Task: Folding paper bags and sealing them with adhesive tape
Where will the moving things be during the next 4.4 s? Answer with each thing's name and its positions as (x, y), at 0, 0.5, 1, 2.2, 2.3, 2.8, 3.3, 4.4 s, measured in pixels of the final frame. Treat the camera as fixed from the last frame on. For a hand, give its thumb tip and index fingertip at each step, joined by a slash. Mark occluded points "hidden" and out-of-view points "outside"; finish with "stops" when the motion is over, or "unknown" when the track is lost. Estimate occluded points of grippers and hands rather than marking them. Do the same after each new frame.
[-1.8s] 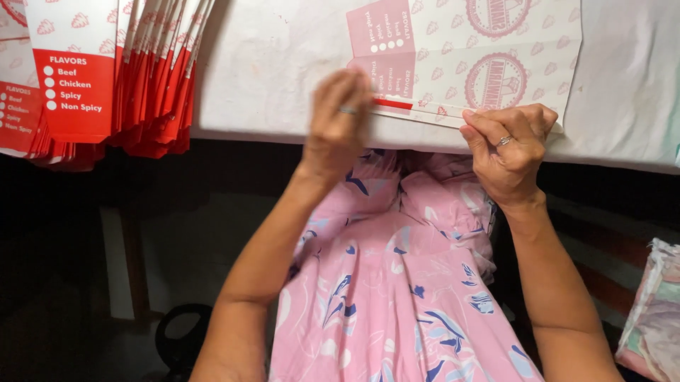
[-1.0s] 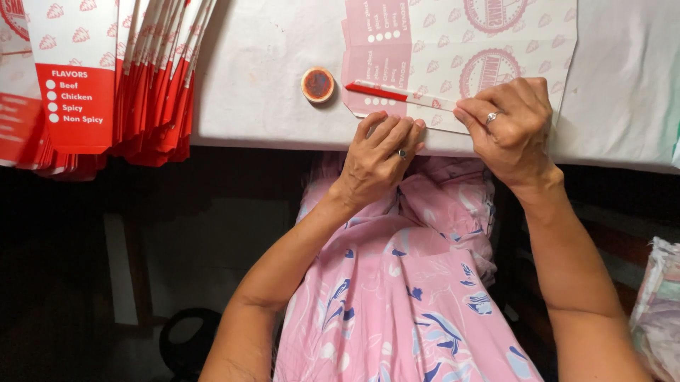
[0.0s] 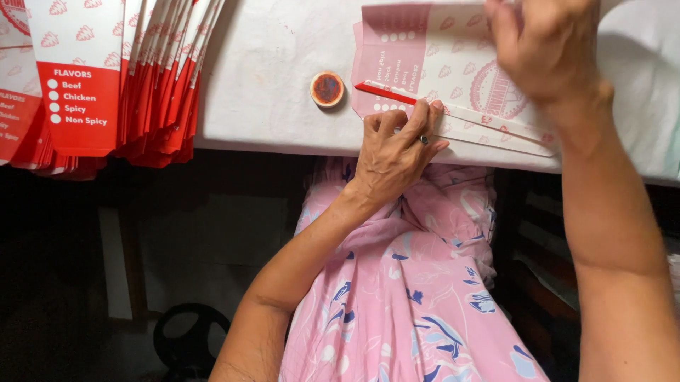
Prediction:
red and white shawarma paper bag: (465, 66) (476, 88) (480, 88) (479, 88) (480, 88) (478, 88) (477, 86) (482, 90)
small round orange-rimmed cap: (327, 89) (327, 89) (327, 89) (327, 89) (327, 89) (327, 89) (327, 89) (442, 58)
left hand: (448, 141)/(436, 103) (432, 133)/(432, 112) (393, 89)/(397, 102) (400, 92)/(401, 102) (386, 87)/(389, 107) (414, 102)/(447, 96) (451, 170)/(475, 111) (452, 164)/(474, 111)
right hand: (495, 1)/(531, 26) (457, 102)/(460, 112) (467, 109)/(469, 117) (518, 124)/(519, 128) (517, 126)/(519, 128) (542, 129)/(503, 125) (521, 123)/(506, 130) (429, 69)/(433, 55)

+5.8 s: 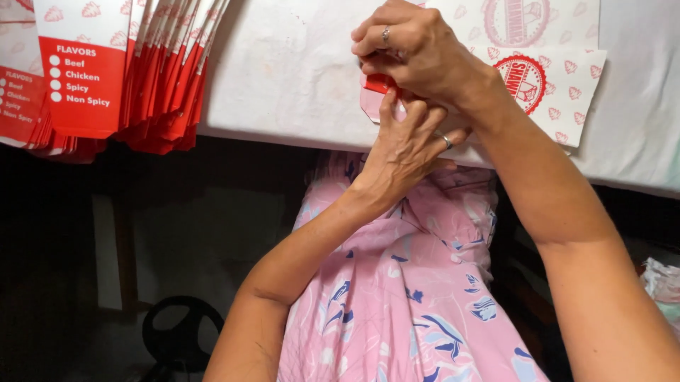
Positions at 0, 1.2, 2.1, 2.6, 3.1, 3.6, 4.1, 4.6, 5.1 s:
red and white shawarma paper bag: (491, 85) (482, 86) (493, 85) outside (108, 7) (92, 30) stops
red and white shawarma paper bag: (489, 27) (489, 27) (489, 27) (489, 27) (489, 27) (483, 73) stops
left hand: (454, 164)/(459, 129) (450, 168)/(486, 113) (433, 103)/(465, 96) outside (155, 40)/(63, 6) (314, 69)/(284, 32) (419, 127)/(417, 115) (420, 117)/(416, 110) (408, 115)/(415, 113)
right hand: (361, 65)/(360, 53) (533, 56)/(548, 44) (645, 122)/(670, 120) (639, 128)/(656, 123) (519, 141)/(530, 136) (496, 140)/(505, 135) (500, 137)/(506, 135) (500, 138)/(506, 136) (504, 124)/(511, 132)

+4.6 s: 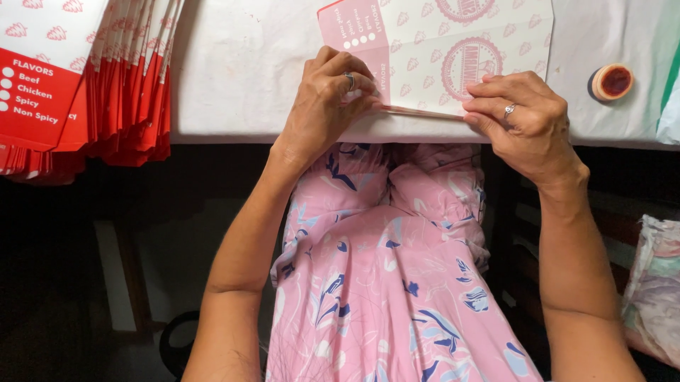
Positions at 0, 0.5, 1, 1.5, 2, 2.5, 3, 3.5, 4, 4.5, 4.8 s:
left hand: (382, 98)/(375, 91) (369, 97)/(374, 94) (377, 113)/(372, 96) (374, 91)/(371, 93) (371, 90)/(368, 93) (364, 101)/(356, 95) (345, 96)/(338, 96) (344, 85)/(335, 94) (342, 85)/(336, 94) (336, 89)/(332, 72) (361, 99)/(376, 95)
right hand: (463, 108)/(468, 105) (465, 94)/(472, 101) (444, 107)/(462, 106) (432, 112)/(455, 103) (422, 104)/(445, 101) (387, 98)/(398, 101) (389, 100)/(402, 103) (395, 96)/(407, 95) stops

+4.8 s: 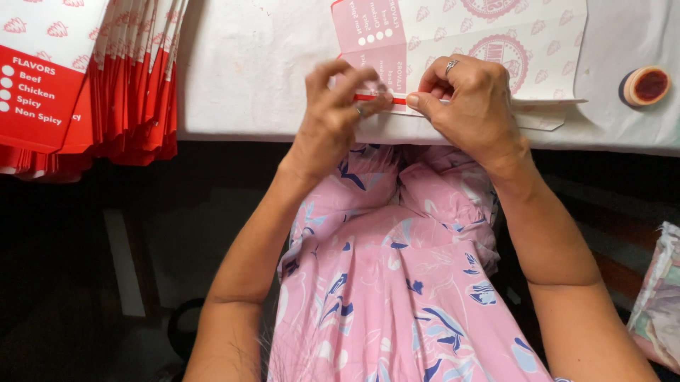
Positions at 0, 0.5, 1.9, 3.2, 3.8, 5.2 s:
small round orange-rimmed cap: (645, 86) (645, 86) (645, 86) (545, 114) (569, 117) (388, 94)
left hand: (375, 100)/(390, 95) (390, 125)/(408, 98) (406, 154)/(455, 100) (411, 154)/(455, 98) (392, 134)/(452, 98) (406, 118)/(400, 84)
right hand: (413, 98)/(423, 94) (451, 96)/(464, 96) (512, 104)/(539, 106) (536, 117)/(545, 101) (554, 120)/(573, 101) (428, 118)/(437, 105)

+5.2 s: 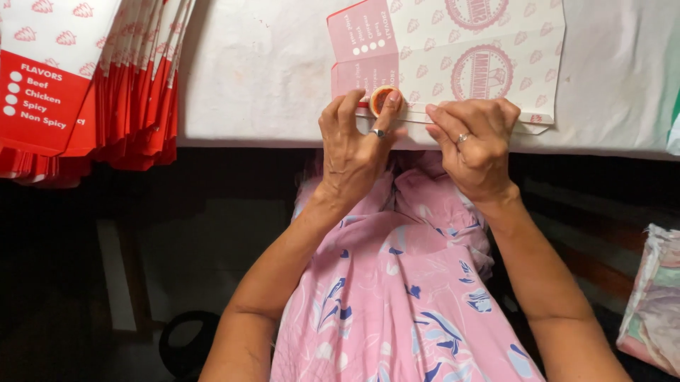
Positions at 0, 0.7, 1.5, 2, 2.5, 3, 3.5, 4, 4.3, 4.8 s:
red and white shawarma paper bag: (448, 53) (451, 55) (452, 44) (451, 44) (447, 55) (456, 69) stops
small round orange-rimmed cap: (385, 102) (336, 90) (287, 79) stops
left hand: (402, 125)/(396, 93) (323, 88)/(313, 71) (414, 141)/(413, 120) (433, 134)/(418, 92) (434, 133)/(418, 92) (394, 110)/(404, 95) (373, 81)/(373, 90) (375, 77)/(375, 85) (375, 76)/(379, 81) (376, 77)/(388, 81)
right hand: (423, 125)/(431, 113) (428, 116)/(431, 111) (430, 88)/(432, 96) unknown

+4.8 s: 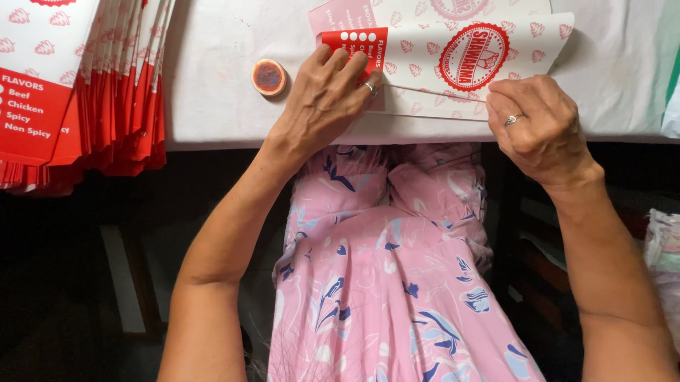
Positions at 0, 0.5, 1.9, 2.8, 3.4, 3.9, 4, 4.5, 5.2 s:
small round orange-rimmed cap: (269, 77) (269, 77) (263, 89) hidden hidden (592, 44) (594, 49) (607, 78) (614, 73)
left hand: (358, 71)/(369, 75) (366, 74)/(375, 82) (427, 125)/(422, 95) (406, 113)/(447, 85) (436, 141)/(438, 103) (446, 152)/(452, 82) (448, 143)/(450, 83) (400, 87)/(444, 78) (413, 92)/(413, 90)
right hand: (500, 89)/(497, 100) (495, 90)/(499, 96) (264, 96)/(267, 82) (426, 39)/(419, 24) (325, 49)/(320, 36) (573, 47)/(581, 36) (523, 84)/(525, 83) (600, 81)/(597, 68) (517, 97)/(519, 107)

